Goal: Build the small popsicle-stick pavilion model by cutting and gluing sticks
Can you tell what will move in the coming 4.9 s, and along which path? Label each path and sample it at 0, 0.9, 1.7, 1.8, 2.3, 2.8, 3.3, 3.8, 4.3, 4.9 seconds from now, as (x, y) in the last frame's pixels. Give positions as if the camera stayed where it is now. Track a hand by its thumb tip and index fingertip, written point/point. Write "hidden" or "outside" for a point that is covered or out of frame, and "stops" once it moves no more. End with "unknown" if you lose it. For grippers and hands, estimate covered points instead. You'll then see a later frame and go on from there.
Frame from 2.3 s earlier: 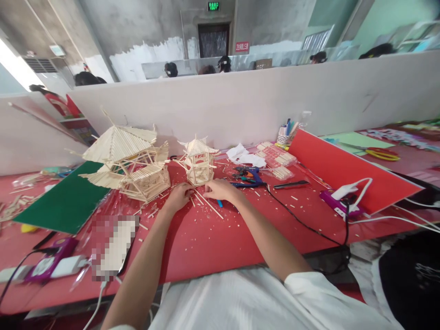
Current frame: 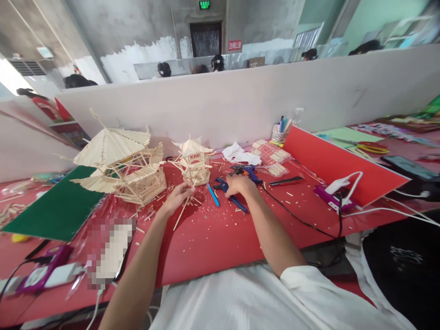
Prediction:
dark blue cutting pliers: (230, 194) (210, 195) (205, 191) stops
right hand: (226, 199)/(227, 183) (207, 191)/(202, 193) (204, 190)/(199, 190) (204, 190)/(199, 190) (205, 190)/(198, 188) (204, 189)/(198, 185) (204, 190)/(201, 191) (205, 189)/(207, 194) (203, 189)/(208, 201) (204, 188)/(208, 201)

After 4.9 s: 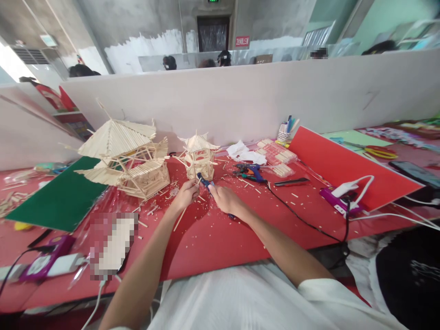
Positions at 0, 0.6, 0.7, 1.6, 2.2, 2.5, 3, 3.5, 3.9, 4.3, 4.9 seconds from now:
long wooden stick: (186, 207) (186, 204) (186, 205) (192, 212) (212, 201) (209, 188) (208, 189) (211, 186) (209, 187) (208, 187) (209, 179)
dark blue cutting pliers: (210, 186) (210, 185) (211, 187) (236, 194) (241, 191) stops
left hand: (202, 185)/(202, 187) (200, 183)/(200, 186) (199, 183)/(200, 185) (197, 180)/(191, 180) (195, 177)/(189, 180) (193, 176)/(190, 179) (195, 178)/(190, 180) (199, 180)/(194, 182) (195, 178)/(192, 178) (196, 178)/(192, 181) (189, 174)/(188, 177)
right hand: (208, 185)/(211, 198) (209, 182)/(214, 200) (211, 181)/(215, 198) (229, 189)/(235, 183) (208, 196)/(208, 192) (209, 194)/(204, 196) (209, 193)/(204, 195) (211, 190)/(206, 192) (211, 193)/(205, 193) (211, 193)/(206, 193) (217, 182)/(214, 184)

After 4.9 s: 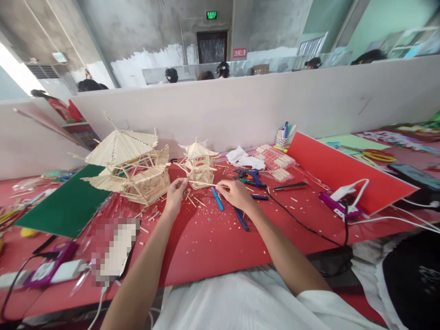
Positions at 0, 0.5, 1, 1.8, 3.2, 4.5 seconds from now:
long wooden stick: (209, 184) (216, 177) (220, 180) (217, 170) (215, 173) (214, 168)
left hand: (189, 180)/(189, 183) (192, 182)/(191, 184) (200, 183)/(198, 188) unknown
right hand: (216, 187)/(214, 189) (225, 175)/(228, 175) (214, 180)/(215, 181) (207, 170)/(209, 174) (207, 168)/(212, 177) (207, 166)/(210, 174)

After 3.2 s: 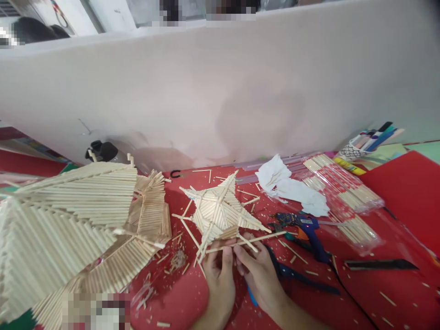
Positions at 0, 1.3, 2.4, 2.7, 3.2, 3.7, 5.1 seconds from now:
light blue marker: (252, 294) (252, 294) (252, 294) (252, 294) (252, 294) (252, 294) (240, 262)
translucent marker cap: hidden hidden hidden (239, 250) (239, 250) (239, 250) (237, 265)
left hand: (227, 246)/(231, 242) (228, 247)/(235, 243) (233, 246)/(236, 246) (233, 246)/(233, 257) (229, 244)/(231, 256) (229, 244)/(231, 250) (229, 245)/(234, 244)
right hand: (234, 245)/(240, 245) (237, 249)/(237, 248) (236, 252)/(237, 249) (248, 294)/(250, 290) (302, 242)/(313, 253) (293, 243)/(284, 239) (254, 275)/(247, 271)

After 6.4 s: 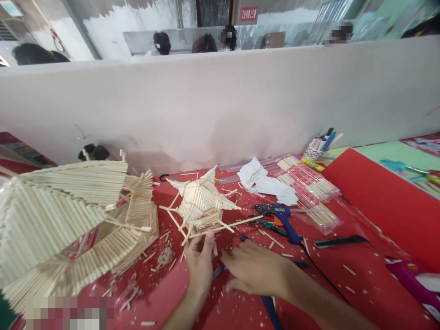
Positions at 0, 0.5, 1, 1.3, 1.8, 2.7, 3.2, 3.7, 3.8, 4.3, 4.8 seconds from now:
long wooden stick: (226, 226) (226, 227) (224, 228) (221, 230) (221, 231) (219, 233) (219, 232) (223, 229) stops
light blue marker: (244, 239) (249, 266) (264, 221) (246, 224) (241, 230) (238, 240) (237, 241) (267, 227) (265, 224) (261, 223) (260, 224)
left hand: (211, 229)/(216, 235) (212, 230)/(218, 235) (210, 231)/(217, 237) (212, 231)/(217, 234) (212, 232)/(217, 243) (211, 233)/(217, 244) (211, 233)/(217, 245) (210, 232)/(217, 241) (210, 231)/(217, 244) (211, 231)/(216, 236) (210, 231)/(216, 235)
right hand: (230, 290)/(226, 264) (252, 272)/(243, 289) (249, 230)/(240, 229) (236, 230)/(232, 229) (234, 232)/(230, 234) (233, 239)/(227, 238) (233, 240)/(229, 241) (257, 234)/(244, 224) (257, 229)/(245, 224) (253, 224)/(245, 224) (254, 220)/(243, 224)

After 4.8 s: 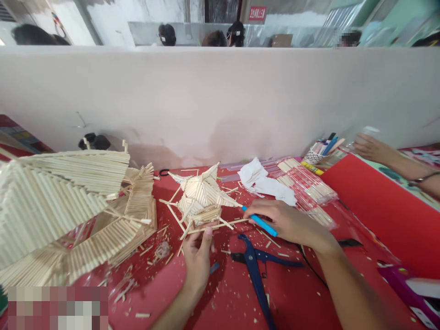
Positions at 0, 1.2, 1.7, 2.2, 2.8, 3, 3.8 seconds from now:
long wooden stick: (223, 225) (227, 230) (235, 256) (224, 257) (221, 244) (224, 242) (234, 248)
light blue marker: (261, 222) (265, 224) (279, 243) (254, 261) (261, 270) (258, 274) (242, 268)
translucent marker cap: (214, 268) (214, 268) (214, 268) (214, 268) (212, 268) (219, 271) (226, 273)
left hand: (210, 227)/(215, 231) (216, 233)/(219, 231) (225, 269)/(220, 268) (207, 268)/(208, 272) (213, 268)/(210, 266) (218, 273)/(214, 267) (220, 274)/(216, 267)
right hand: (254, 218)/(243, 221) (261, 223)/(253, 228) (272, 248)/(260, 254) (249, 258)/(236, 259) (252, 284)/(247, 273) (251, 287)/(246, 274) (238, 281)/(230, 272)

